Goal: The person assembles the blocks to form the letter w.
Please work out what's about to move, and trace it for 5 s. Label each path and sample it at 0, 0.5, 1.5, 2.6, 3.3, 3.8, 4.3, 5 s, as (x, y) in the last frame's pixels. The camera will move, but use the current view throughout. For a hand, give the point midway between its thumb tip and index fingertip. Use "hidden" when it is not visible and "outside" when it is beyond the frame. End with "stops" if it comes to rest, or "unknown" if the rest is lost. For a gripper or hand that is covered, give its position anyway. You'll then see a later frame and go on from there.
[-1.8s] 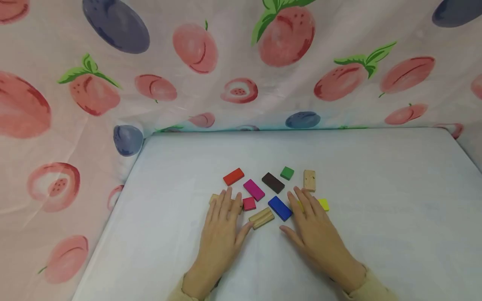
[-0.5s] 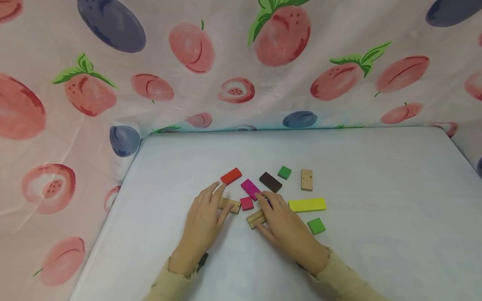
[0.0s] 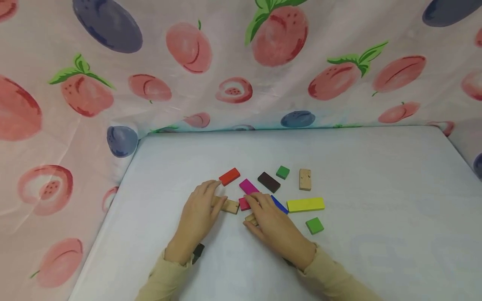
left hand: (225, 191) (225, 187) (223, 177) (227, 175) (230, 175) (230, 175) (228, 174) (226, 172)
right hand: (245, 211) (236, 210) (228, 208) (222, 205) (222, 204) stops

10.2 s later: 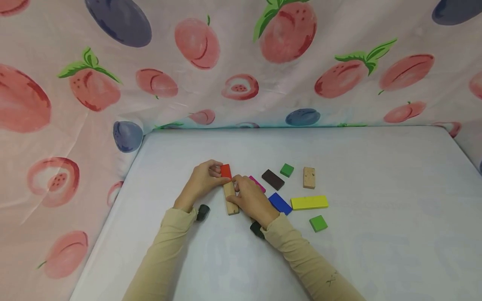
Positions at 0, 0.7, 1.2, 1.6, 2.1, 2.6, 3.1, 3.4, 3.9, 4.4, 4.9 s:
left hand: (228, 173) (228, 172) (228, 171) (232, 174) (233, 183) (235, 186) (235, 187) unknown
right hand: (231, 191) (231, 191) (232, 191) (238, 192) (244, 195) (250, 198) (253, 202) (254, 203) (254, 203) (253, 205) (254, 207)

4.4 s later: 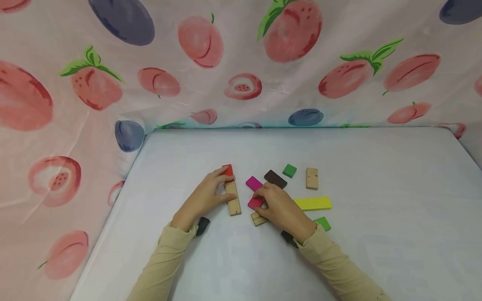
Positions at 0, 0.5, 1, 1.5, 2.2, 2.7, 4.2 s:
small pink square block: (255, 203) (255, 205) (255, 205) (252, 211) (249, 216) (245, 220) (245, 219)
right hand: (256, 205) (256, 208) (254, 209) (251, 213) (247, 219) (244, 221) (244, 220)

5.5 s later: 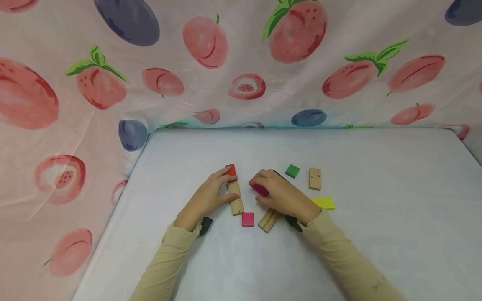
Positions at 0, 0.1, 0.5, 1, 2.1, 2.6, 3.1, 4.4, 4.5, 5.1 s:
magenta rectangular block: (260, 188) (261, 188) (259, 186) (259, 187) (259, 188) (260, 190) (259, 193) (256, 201) stops
right hand: (254, 194) (254, 192) (255, 187) (258, 185) (258, 184) (258, 187) (258, 188) (257, 197) stops

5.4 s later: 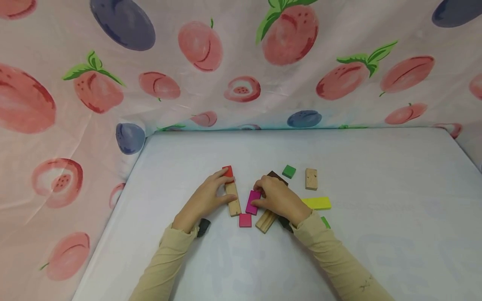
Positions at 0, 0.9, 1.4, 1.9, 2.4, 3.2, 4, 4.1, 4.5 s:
striped wooden block: (266, 221) (266, 221) (266, 221) (265, 219) (266, 221) (264, 218) (262, 199) (262, 198) (262, 191)
right hand: (254, 198) (258, 205) (260, 214) (261, 220) (263, 225) (262, 222) (260, 204) (259, 203) (259, 195)

